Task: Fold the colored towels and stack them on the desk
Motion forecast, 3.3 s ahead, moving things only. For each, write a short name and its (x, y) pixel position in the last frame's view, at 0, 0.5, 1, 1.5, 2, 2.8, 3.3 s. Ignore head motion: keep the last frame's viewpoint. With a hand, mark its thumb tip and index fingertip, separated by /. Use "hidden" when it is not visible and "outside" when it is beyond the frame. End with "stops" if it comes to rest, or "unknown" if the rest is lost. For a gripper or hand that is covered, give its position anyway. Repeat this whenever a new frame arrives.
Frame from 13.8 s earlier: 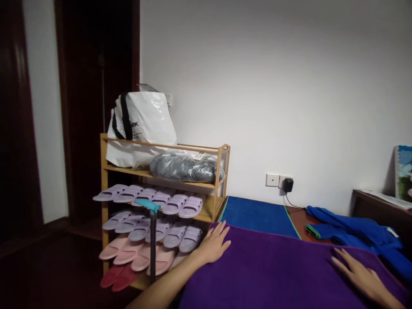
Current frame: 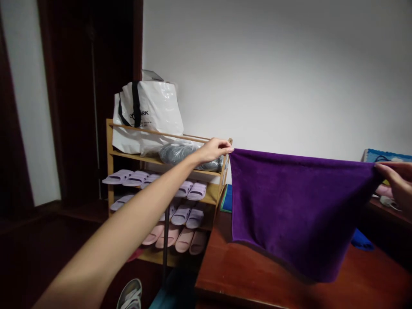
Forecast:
purple towel: (296, 210) (278, 232) (263, 252) (253, 246) (251, 237) (252, 258) (257, 275)
folded blue towel with green trim: (227, 199) (227, 199) (227, 199) (227, 199) (227, 199) (227, 199) (254, 207)

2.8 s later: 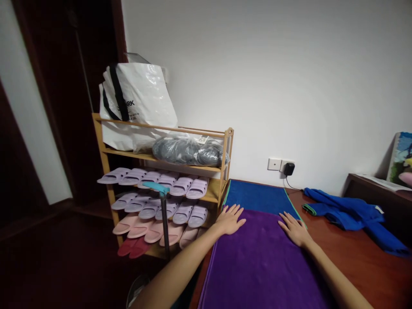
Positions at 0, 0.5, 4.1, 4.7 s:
purple towel: (261, 262) (266, 288) (285, 258) (261, 224)
folded blue towel with green trim: (259, 198) (260, 215) hidden (203, 249)
right hand: (279, 224)/(280, 215) (286, 249)/(285, 234) (350, 190)/(346, 187) (302, 197)/(301, 198)

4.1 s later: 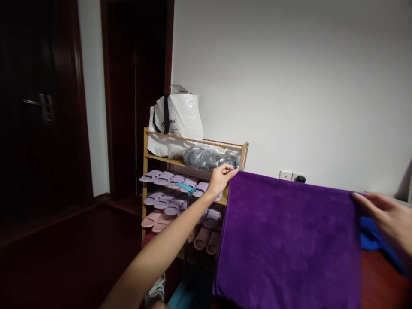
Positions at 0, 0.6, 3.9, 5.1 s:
purple towel: (290, 245) (272, 225) (272, 252) (272, 234)
folded blue towel with green trim: hidden (224, 238) (316, 250) (308, 231)
left hand: (239, 171)/(234, 173) (246, 184)/(241, 188) (252, 284)/(261, 257) (264, 241)/(264, 227)
right hand: (347, 198)/(348, 197) (310, 205)/(310, 207) unknown

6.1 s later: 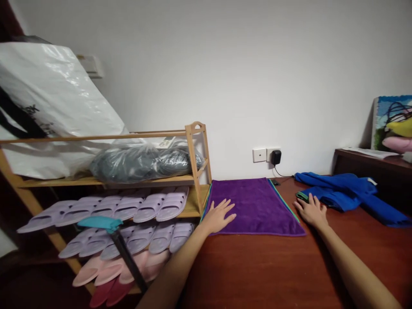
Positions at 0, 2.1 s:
loose blue towel with green trim: (328, 200) (314, 231)
left hand: (236, 216)/(236, 206) (256, 245)/(254, 218)
right hand: (295, 201)/(297, 200) (345, 176)/(332, 173)

